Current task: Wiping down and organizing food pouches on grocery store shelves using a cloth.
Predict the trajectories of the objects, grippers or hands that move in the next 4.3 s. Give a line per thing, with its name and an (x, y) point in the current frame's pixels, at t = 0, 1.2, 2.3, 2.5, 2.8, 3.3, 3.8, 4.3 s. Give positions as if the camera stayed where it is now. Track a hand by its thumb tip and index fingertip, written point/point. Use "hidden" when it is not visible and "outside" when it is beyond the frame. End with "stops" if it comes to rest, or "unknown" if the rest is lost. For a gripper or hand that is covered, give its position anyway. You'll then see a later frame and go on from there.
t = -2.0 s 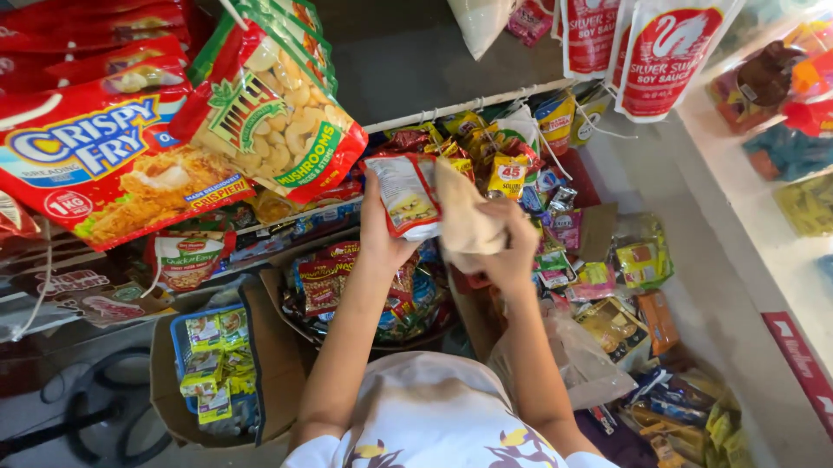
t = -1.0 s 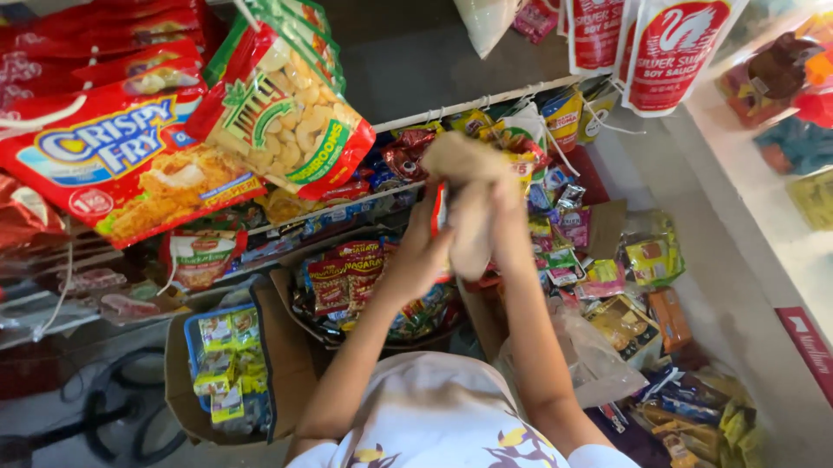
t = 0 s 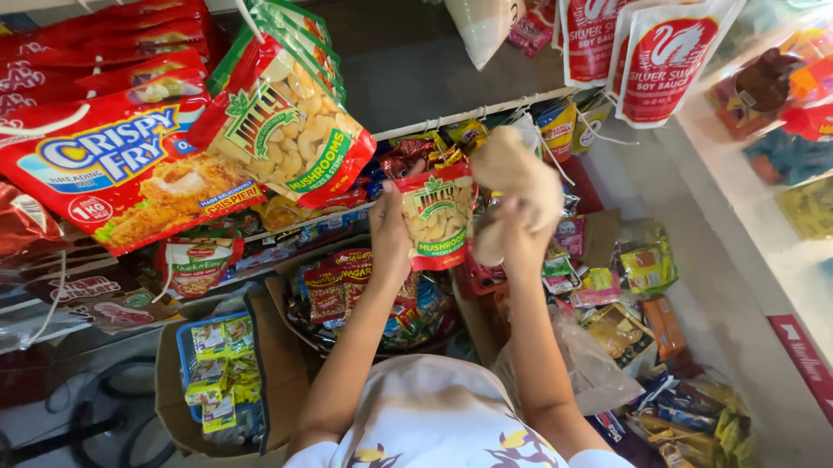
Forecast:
beige cloth: (518, 182) (500, 175) stops
Jolly mushrooms pouch: (436, 218) (438, 194) (355, 144) (355, 148) (365, 156) (301, 160) (315, 159) (317, 157)
left hand: (388, 182)/(424, 169) (390, 180)/(419, 194) (284, 23)/(289, 53) (278, 14)/(285, 42) (276, 34)/(269, 55) (220, 96)/(206, 92) (236, 103)/(229, 98) (259, 135)/(238, 103)
right hand: (510, 199)/(523, 172) (464, 145)/(465, 152) outside/(326, 5) (326, 14)/(324, 22) (328, 37)/(324, 29) (293, 68)/(307, 86) (299, 73)/(321, 84) (318, 90)/(351, 97)

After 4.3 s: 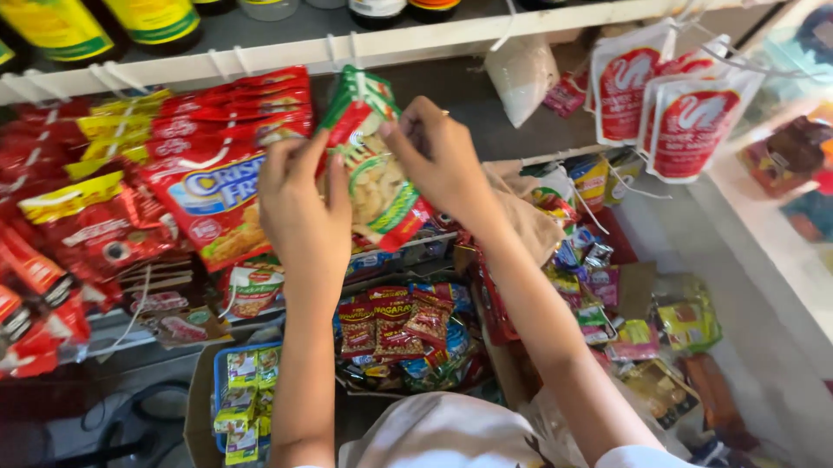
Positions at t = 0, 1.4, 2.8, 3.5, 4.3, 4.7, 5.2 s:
Jolly mushrooms pouch: (375, 179) (361, 158) stops
Silver Swan soy sauce pouch: (692, 127) (683, 153) (505, 132) (506, 122) (526, 68) stops
Silver Swan soy sauce pouch: hidden hidden (665, 109) (665, 109) (668, 123) (695, 141) (700, 138)
left hand: (337, 158)/(323, 134) (725, 99)/(716, 98) (489, 121)/(487, 116) (490, 100)/(490, 95) (659, 96)/(658, 86) (708, 97)/(714, 89) (697, 97)/(703, 88)
right hand: (382, 127)/(406, 134) (800, 87)/(748, 103) (538, 108)/(533, 114) (537, 106)/(533, 110) (809, 68)/(714, 73) (786, 67)/(754, 88) (750, 121)/(772, 89)

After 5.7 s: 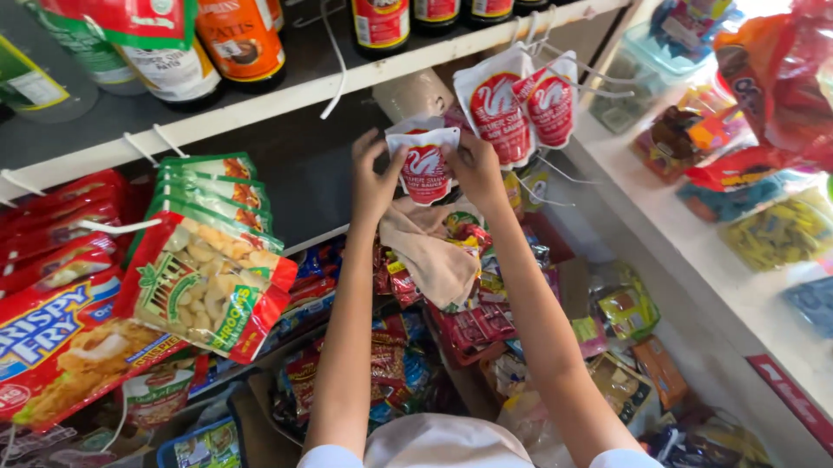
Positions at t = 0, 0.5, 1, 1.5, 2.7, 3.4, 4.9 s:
Silver Swan soy sauce pouch: (424, 166) (411, 160) (417, 151) stops
Silver Swan soy sauce pouch: (496, 110) (496, 110) (496, 110) (496, 110) (496, 110) (504, 111) (551, 179)
left hand: (404, 149)/(389, 142) (394, 131)/(392, 139) (400, 131)/(388, 116) (521, 97)/(514, 73) (474, 108)/(459, 93) (484, 99)/(480, 114) (521, 146)/(527, 138)
right hand: (442, 149)/(448, 158) (430, 137)/(429, 140) (439, 141)/(454, 118) (648, 56)/(602, 49) (535, 128)/(527, 131) (506, 118)/(523, 104) (585, 134)/(577, 131)

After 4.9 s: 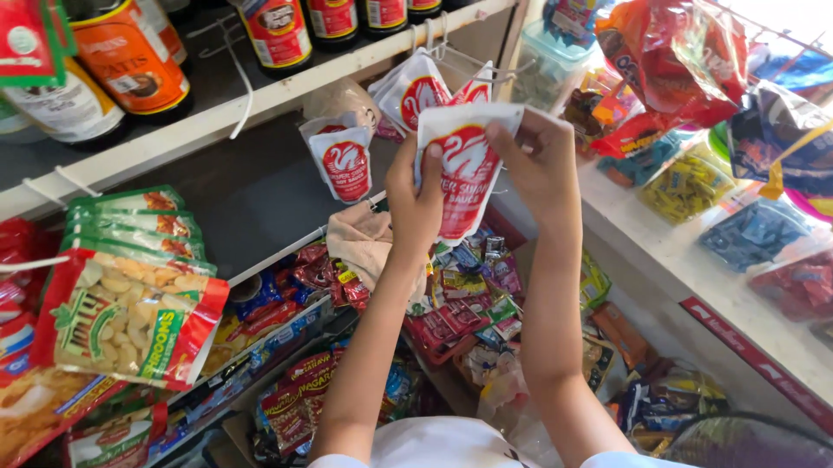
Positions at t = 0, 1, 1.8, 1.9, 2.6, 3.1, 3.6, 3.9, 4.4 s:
Silver Swan soy sauce pouch: (344, 165) (309, 178) (315, 175) stops
Silver Swan soy sauce pouch: (461, 172) (334, 168) (359, 162) stops
bunch of Silver Swan soy sauce pouches: (416, 96) (416, 96) (416, 96) (416, 96) (421, 105) (415, 111) (416, 110) (418, 119) (424, 147)
white wire hook: (422, 38) (422, 38) (422, 38) (422, 38) (422, 38) (422, 38) (422, 38) (411, 39) (413, 56)
left hand: (436, 144)/(441, 136) (285, 172)/(285, 170) (342, 127)/(310, 109) (386, 117)/(360, 99) (391, 87)/(376, 84) (384, 84)/(373, 81) (385, 75)/(368, 63) (387, 87)/(370, 75) (396, 106)/(397, 106)
right hand: (492, 124)/(486, 122) (341, 151)/(326, 117) (427, 116)/(420, 102) (436, 113)/(428, 96) (471, 116)/(464, 111) (506, 54)/(509, 41) (491, 51)/(478, 57) (476, 78)/(464, 80) (488, 73)/(476, 78)

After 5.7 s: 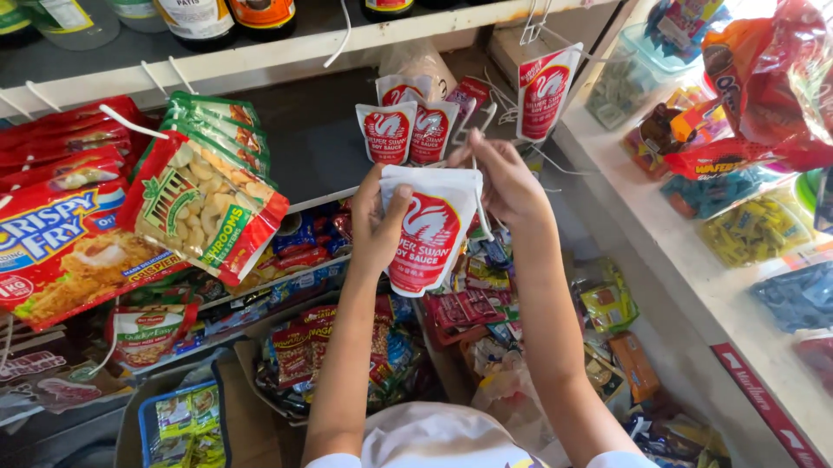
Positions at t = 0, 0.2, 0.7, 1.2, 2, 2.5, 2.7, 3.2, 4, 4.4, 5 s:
bunch of Silver Swan soy sauce pouches: (427, 227) (429, 240) (418, 255) (414, 256) (399, 228) (369, 186) (359, 167) (347, 144) (377, 131) (363, 124) (358, 128)
white wire hook: (478, 149) (474, 145) (465, 155) (462, 162) (465, 140) (440, 105) (432, 96) (407, 97) (425, 80) (401, 110) (344, 134)
left hand: (406, 188)/(409, 170) (410, 202)/(415, 182) (396, 217)/(398, 200) (395, 219)/(393, 192) (379, 195)/(370, 177) (343, 147)/(345, 141) (329, 127)/(331, 122) (321, 113)/(319, 105) (377, 121)/(337, 98) (375, 151)/(335, 124) (365, 214)/(368, 189)
right hand: (475, 138)/(462, 165) (476, 152)/(470, 182) (467, 167)/(455, 194) (459, 174)/(451, 195) (454, 167)/(442, 174) (413, 127)/(416, 109) (413, 124)/(410, 117) (394, 119)/(402, 92) (429, 105)/(428, 96) (407, 143)/(405, 142) (367, 135)/(354, 142)

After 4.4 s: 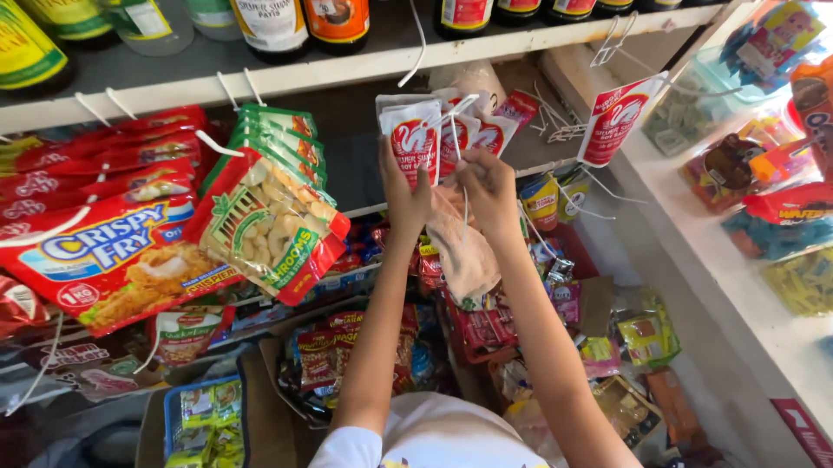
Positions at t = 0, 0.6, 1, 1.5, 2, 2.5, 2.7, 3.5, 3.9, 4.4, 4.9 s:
beige cloth: (462, 254) (462, 254) (462, 254) (462, 254) (462, 254) (457, 229) (457, 238) (503, 234) (463, 300) (493, 289) (490, 293)
Silver Swan soy sauce pouch: hidden hidden hidden hidden hidden hidden hidden (406, 194) (450, 233) (458, 341) (443, 349)
white wire hook: (457, 130) (412, 158) (336, 85) (325, 79) (334, 99) (331, 110) stops
left hand: (421, 167)/(384, 138) (428, 250)/(438, 228) (335, 142)/(331, 110) (336, 129)/(334, 98) (361, 186)/(333, 156) (459, 225)/(446, 228) (439, 202)/(424, 196) (429, 207)/(421, 196) (464, 261)/(477, 258) (460, 311)/(462, 315) (424, 318)/(447, 342)
right hand: (461, 165)/(458, 163) (428, 161)/(414, 166) (361, 97)/(348, 104) (347, 98)/(341, 101) (364, 118)/(342, 127) (443, 263)/(443, 230) (457, 253)/(458, 241) (538, 236)/(546, 234) (448, 271)/(449, 231) (486, 255)/(505, 223) (494, 270)/(508, 267)

